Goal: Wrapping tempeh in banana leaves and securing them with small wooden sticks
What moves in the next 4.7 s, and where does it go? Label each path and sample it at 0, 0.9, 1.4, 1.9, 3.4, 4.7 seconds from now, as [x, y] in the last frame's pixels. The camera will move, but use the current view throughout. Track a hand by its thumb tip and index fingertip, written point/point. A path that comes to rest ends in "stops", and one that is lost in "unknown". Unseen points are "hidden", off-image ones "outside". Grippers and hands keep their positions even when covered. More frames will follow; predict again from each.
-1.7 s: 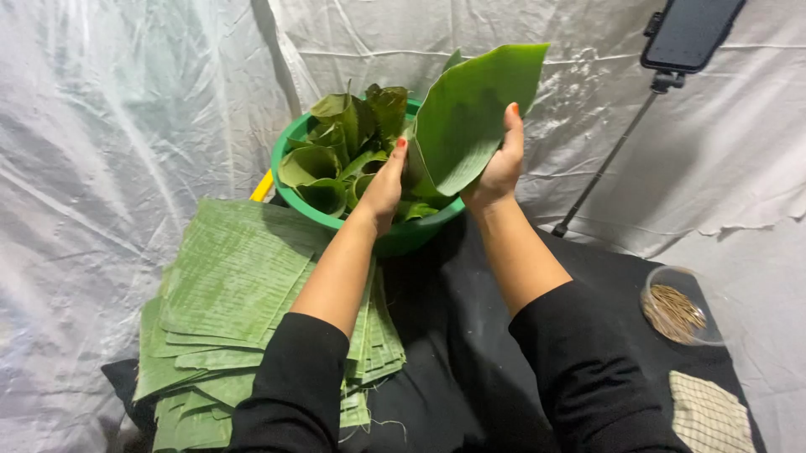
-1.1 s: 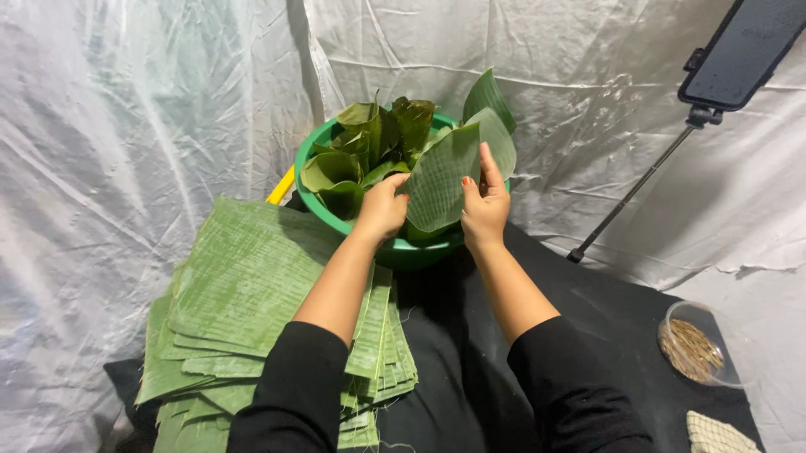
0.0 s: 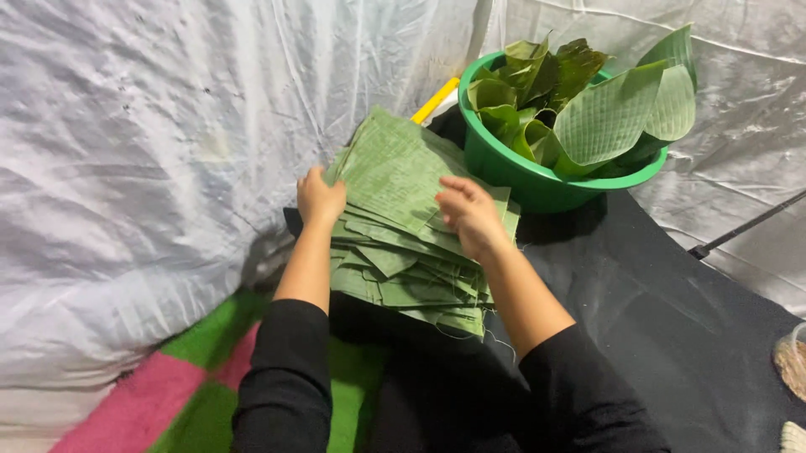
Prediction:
flat banana leaf sheet: [397, 174] [409, 185] [524, 266] [640, 347] [647, 354] [648, 363]
cream checkered cloth: [795, 439] [795, 439] [795, 439] [795, 439] [651, 374] [714, 392]
left hand: [341, 184]/[323, 173] [344, 195]/[340, 199] [447, 262]/[445, 248] [575, 360]/[582, 357] [584, 370]/[580, 369] [587, 373]/[588, 373]
right hand: [439, 197]/[443, 178] [437, 231]/[439, 212] [545, 323]/[553, 293] [683, 411]/[687, 384] [603, 368]/[612, 342] [687, 370]/[682, 352]

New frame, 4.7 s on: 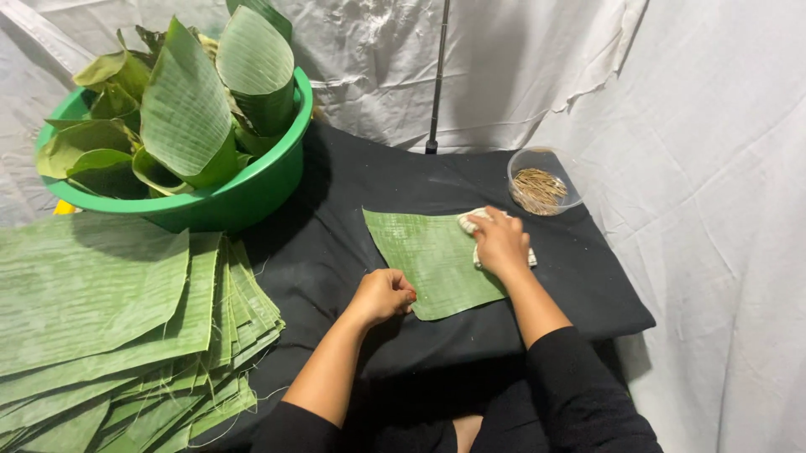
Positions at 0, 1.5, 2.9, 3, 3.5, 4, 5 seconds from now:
cream checkered cloth: [496, 239] [517, 258] [489, 263] [499, 262] [440, 251] [470, 241] [466, 265]
right hand: [478, 233]/[469, 221] [497, 255]/[493, 237] [463, 273]/[462, 245] [476, 270]/[473, 243] [414, 260]/[415, 233] [447, 241]/[450, 220] [449, 259]/[443, 244]

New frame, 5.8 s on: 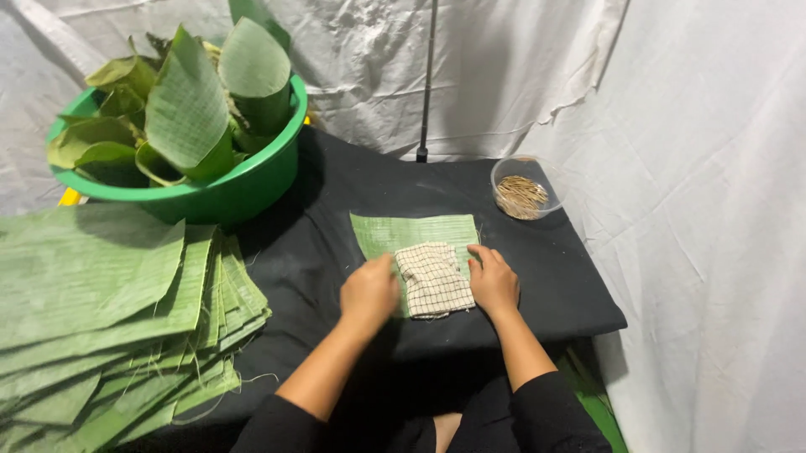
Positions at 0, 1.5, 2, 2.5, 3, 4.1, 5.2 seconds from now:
cream checkered cloth: [433, 279] [430, 266] [361, 255] [417, 241] [356, 222] [388, 257] [415, 277]
left hand: [392, 279]/[388, 270] [466, 279]/[454, 253] [383, 260]/[375, 249] [446, 250]/[434, 231] [374, 227]/[368, 212] [404, 260]/[399, 241] [449, 293]/[430, 265]

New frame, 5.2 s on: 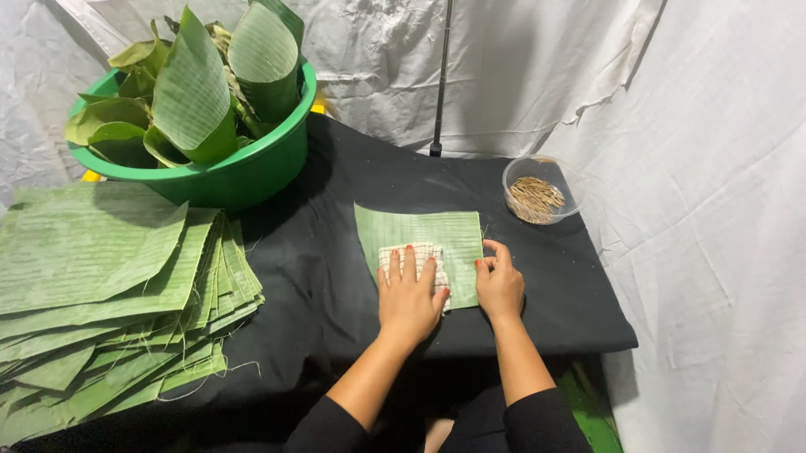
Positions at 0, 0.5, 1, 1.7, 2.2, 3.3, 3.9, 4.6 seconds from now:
flat banana leaf sheet: [422, 245] [423, 263] [425, 248] [431, 263] [426, 267] [442, 267] [439, 259] [434, 261]
cream checkered cloth: [413, 273] [366, 267] [443, 276] [334, 240] [319, 270] [319, 270] [319, 270] [324, 265]
left hand: [447, 292]/[431, 262] [392, 277]/[382, 256] [469, 292]/[459, 264] [352, 253]/[346, 233] [376, 301]/[392, 267] [380, 244]/[386, 235] [392, 230]/[393, 233] [341, 300]/[343, 257]
right hand: [480, 264]/[484, 245] [477, 266]/[478, 256] [482, 261]/[484, 257] [486, 259]/[486, 257] [489, 258]/[493, 248] [528, 254]/[530, 255] [496, 268]/[506, 236] [494, 269]/[487, 259]

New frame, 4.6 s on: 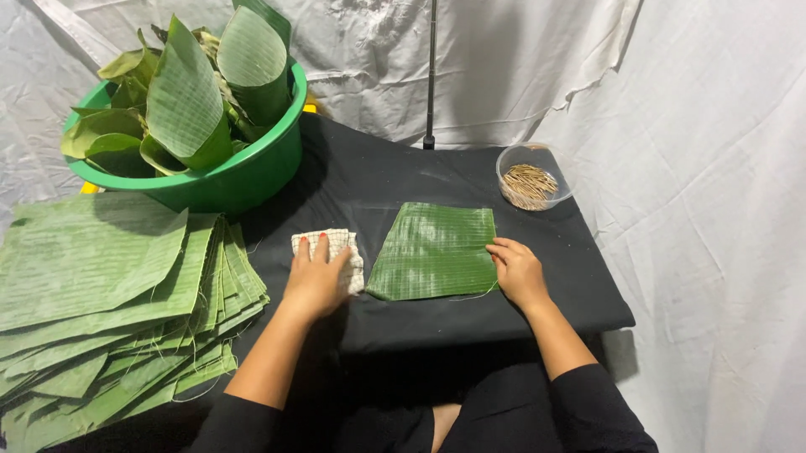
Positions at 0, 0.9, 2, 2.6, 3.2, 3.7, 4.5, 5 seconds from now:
cream checkered cloth: [327, 260] [451, 253] [449, 267] [381, 266] [400, 250] [449, 240] [447, 255] [374, 262]
left hand: [345, 295]/[345, 252] [451, 262]/[453, 257] [476, 285]/[469, 257] [401, 270]/[389, 267] [426, 257]/[414, 239] [472, 255]/[466, 231] [464, 271]/[464, 249] [387, 279]/[387, 258]
right hand: [495, 257]/[487, 248] [484, 266]/[482, 248] stops

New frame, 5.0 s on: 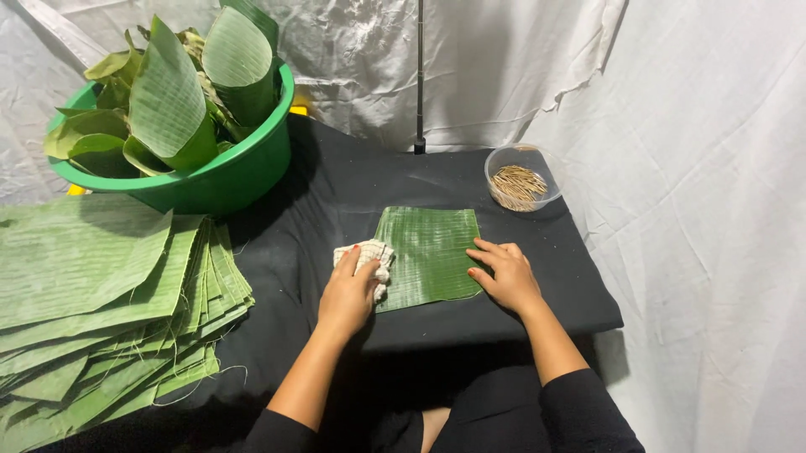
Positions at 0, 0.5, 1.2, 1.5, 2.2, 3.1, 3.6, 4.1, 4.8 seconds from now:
cream checkered cloth: [364, 267] [425, 270] [425, 268] [422, 276] [473, 263] [442, 241] [428, 235] [450, 231] [430, 254]
left hand: [377, 284]/[377, 263] [447, 295]/[445, 264] [443, 279]/[437, 255] [384, 288]/[381, 255] [380, 298]/[379, 259] stops
right hand: [470, 271]/[468, 254] [471, 271]/[468, 254] [473, 269]/[470, 253] [485, 259]/[474, 245] [453, 262]/[454, 242] [421, 242]/[421, 222] [413, 234]/[403, 222] [430, 231]/[430, 213] [402, 266]/[406, 240]

